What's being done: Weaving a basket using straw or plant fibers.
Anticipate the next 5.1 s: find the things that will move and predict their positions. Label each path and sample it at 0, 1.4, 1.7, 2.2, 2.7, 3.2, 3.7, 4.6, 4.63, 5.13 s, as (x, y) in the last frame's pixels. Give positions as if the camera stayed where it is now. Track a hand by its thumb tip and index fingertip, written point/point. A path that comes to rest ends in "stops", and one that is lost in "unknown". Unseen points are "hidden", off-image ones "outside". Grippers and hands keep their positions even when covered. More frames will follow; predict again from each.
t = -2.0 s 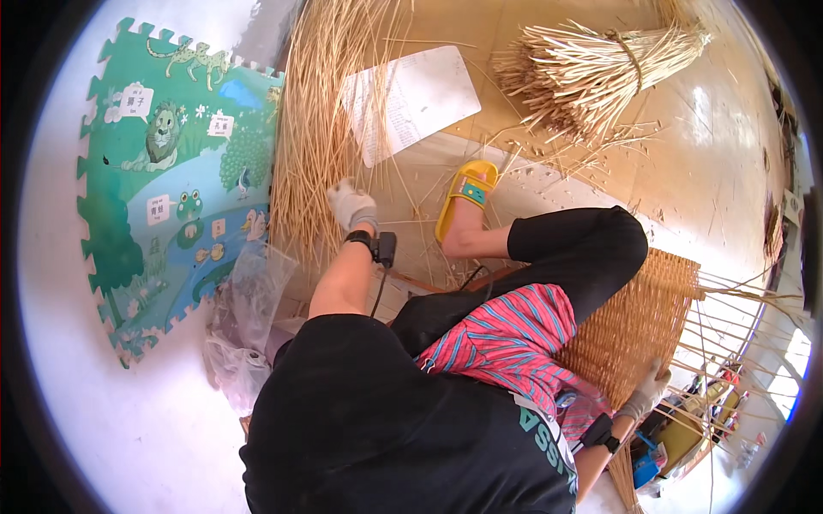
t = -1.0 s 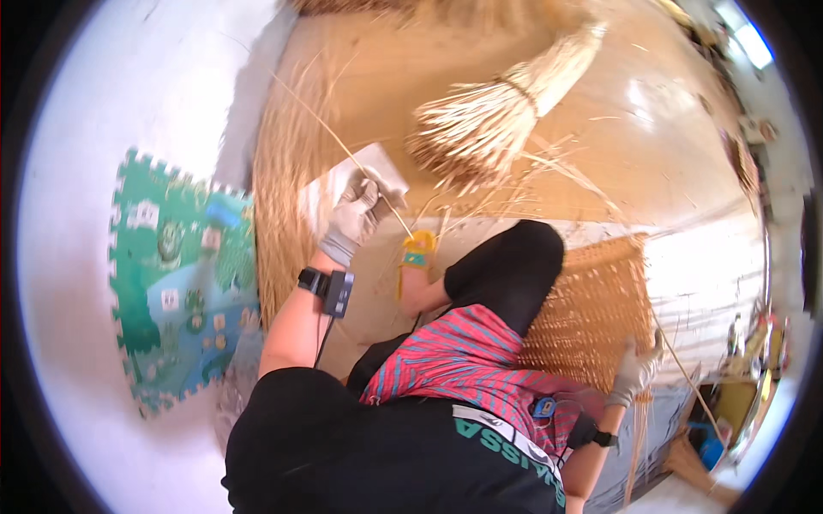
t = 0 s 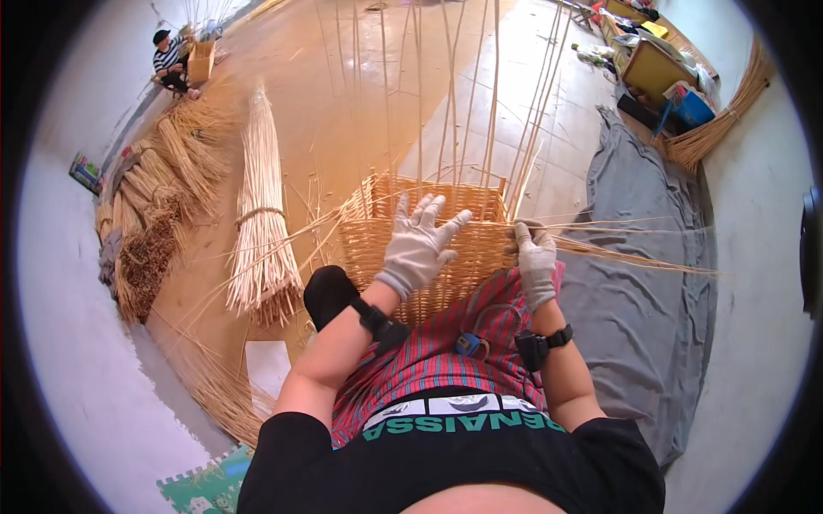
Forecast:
woven wicker basket: (431, 247) (413, 261) (424, 256) (425, 247) (418, 251) (417, 254) (429, 246) (393, 263) stops
left hand: (453, 243)/(459, 212) (346, 258)/(337, 247) (349, 255)/(335, 234) (348, 259)/(333, 239) (361, 256)/(361, 236) (377, 224)/(377, 217) (380, 226)/(381, 224) (288, 376)/(289, 372) (296, 382)/(296, 379) (319, 438)/(318, 441)
right hand: (520, 225)/(516, 226) (416, 244)/(411, 234) (346, 174)/(362, 188) (346, 187)/(354, 170) (419, 216)/(409, 217) (397, 219)/(401, 214) (379, 276)/(369, 269) (355, 346)/(358, 348) (355, 345)/(358, 348) (350, 339)/(357, 344)

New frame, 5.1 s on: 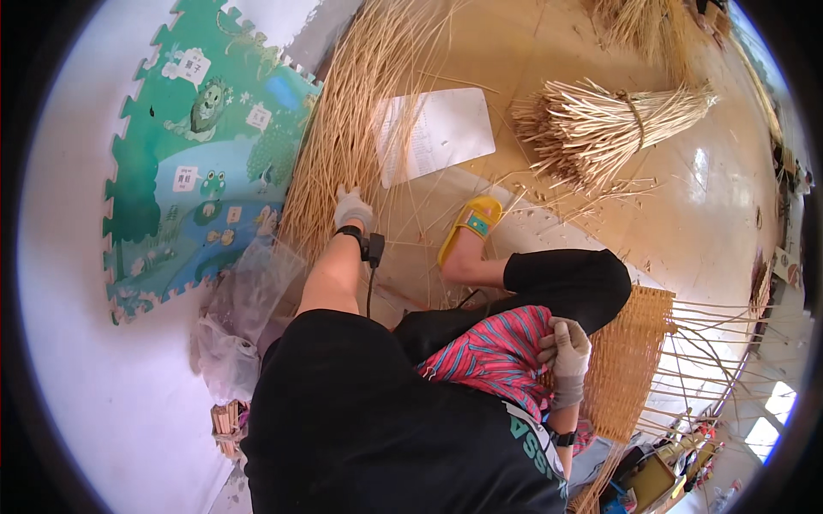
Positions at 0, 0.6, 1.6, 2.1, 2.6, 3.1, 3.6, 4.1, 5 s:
woven wicker basket: (628, 360) (628, 360) (607, 346) (604, 338) (614, 349) (617, 340) (620, 357) (613, 341) (607, 361)
long thin straw strand: hidden (412, 164) (627, 429) hidden hidden hidden hidden hidden hidden
left hand: (362, 199)/(354, 192) (428, 190)/(429, 191) (615, 389)/(618, 386) (647, 382)/(639, 373) (618, 419)/(637, 431) (622, 411)/(630, 422) (631, 428)/(642, 424) (640, 444)/(653, 446) (650, 322)/(658, 300)
right hand: (562, 322)/(552, 323) (560, 323)/(549, 322) (628, 427)/(632, 424) (675, 405)/(689, 409) (627, 446)/(630, 445) (619, 454)/(625, 451) (637, 431)/(654, 437) (631, 423)/(627, 428) (646, 367)/(653, 360)

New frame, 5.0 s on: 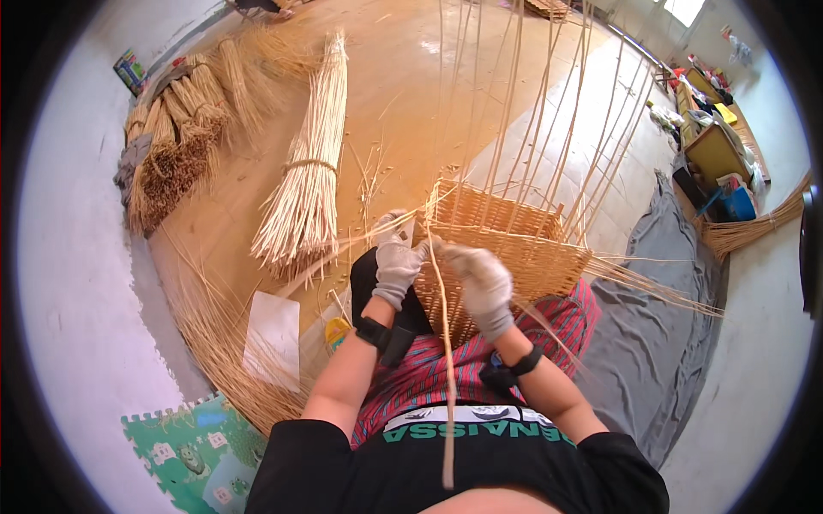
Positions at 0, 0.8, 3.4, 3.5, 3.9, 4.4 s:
woven wicker basket: (502, 257) (489, 262) (496, 264) (496, 264) (491, 265) (482, 265)
left hand: (429, 230)/(411, 216) (438, 224)/(423, 218) (441, 224)/(445, 194) (442, 225)/(445, 194) (445, 228)/(451, 199) (451, 230)/(455, 204)
right hand: (449, 260)/(444, 249) (521, 239)/(524, 236) (447, 225)/(445, 218) (449, 225)/(446, 218) (477, 227)/(480, 225) (484, 209)/(481, 201)

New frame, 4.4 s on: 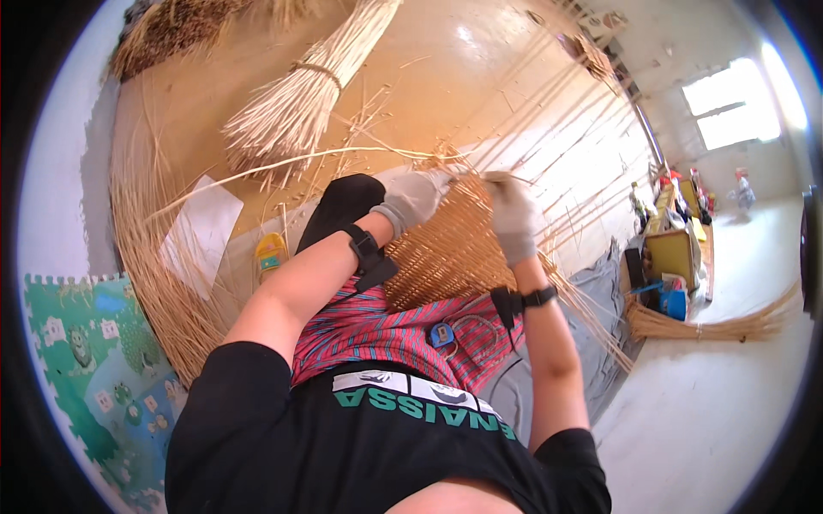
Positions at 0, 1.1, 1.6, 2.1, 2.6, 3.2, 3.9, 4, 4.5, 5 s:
woven wicker basket: (450, 238) (457, 231) (457, 231) (457, 231) (460, 239) (462, 239) (459, 232) (470, 236) (456, 227) (456, 224)
long thin straw strand: hidden hidden (190, 204) (532, 258) (522, 237) (521, 234) hidden hidden hidden hidden
left hand: (445, 191)/(460, 170) (238, 337)/(236, 335) (241, 234)/(242, 220) (426, 215)/(420, 208) (483, 195)/(486, 181) (485, 200)/(474, 196) (497, 247)/(517, 231) (523, 247)/(551, 236) (519, 266)/(537, 241) (520, 264)/(536, 243)
right hand: (491, 186)/(493, 178) (347, 267)/(348, 269) (349, 262)/(347, 259) (521, 256)/(521, 248) (520, 233)/(514, 233) (551, 235)/(557, 228) (575, 310)/(578, 302) (569, 293)/(581, 284) (557, 278)/(556, 271) (561, 268)/(564, 260)

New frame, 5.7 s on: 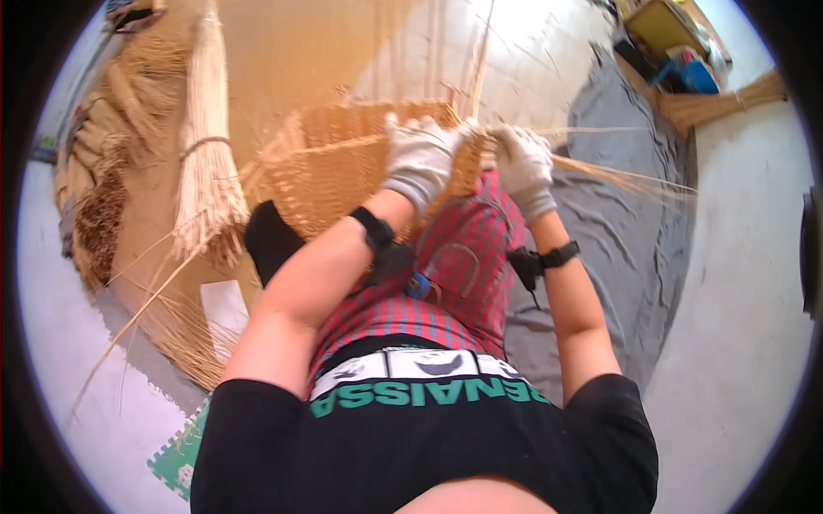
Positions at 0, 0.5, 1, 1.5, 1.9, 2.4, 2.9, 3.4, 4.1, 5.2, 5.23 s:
woven wicker basket: (360, 170) (365, 182) (348, 182) (361, 177) (364, 178) (370, 174) (361, 172) (355, 170) (365, 177) (349, 180) (347, 180)
left hand: (453, 138)/(469, 125) (280, 173)/(265, 172) (319, 197)/(291, 168) (334, 188)/(316, 140) (368, 172)/(373, 123) (391, 150)/(420, 110) (432, 162)/(458, 125) (446, 149)/(457, 126) (391, 159)/(395, 126) (305, 149)/(287, 144) (302, 147)/(287, 145)
right hand: (501, 145)/(495, 134) (368, 183)/(356, 176) (345, 137)/(341, 130) (397, 125)/(405, 106) (429, 100)/(475, 55) (492, 134)/(501, 110) (477, 134)/(484, 105) (462, 153)/(471, 125) (400, 161)/(418, 120) (341, 120)/(344, 123) (324, 110)/(326, 109)

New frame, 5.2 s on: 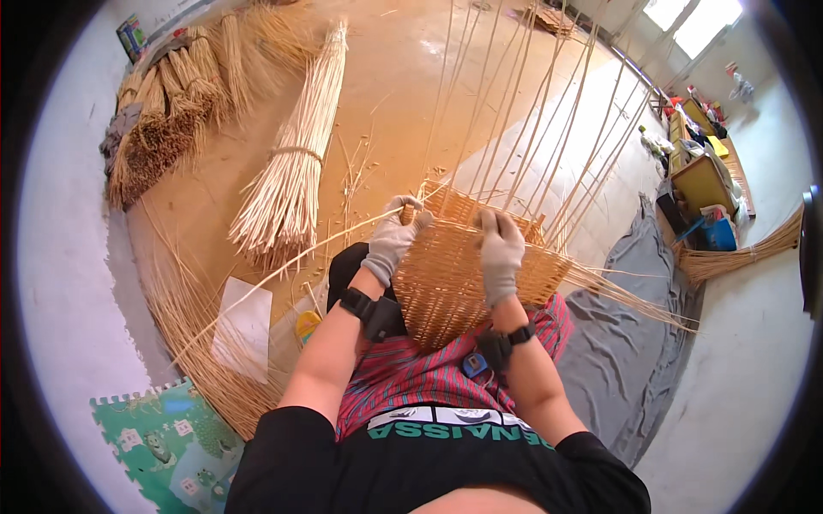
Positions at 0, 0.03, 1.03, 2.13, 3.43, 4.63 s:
left hand: (436, 219)/(419, 207) (434, 216)/(418, 207) (464, 260)/(469, 231) (400, 211)/(391, 206) (393, 229)/(375, 214) (421, 212)/(403, 204)
right hand: (482, 214)/(479, 216) (477, 200)/(475, 198) (490, 166)/(502, 146) (465, 202)/(470, 189) (365, 265)/(365, 235) (511, 240)/(511, 234)

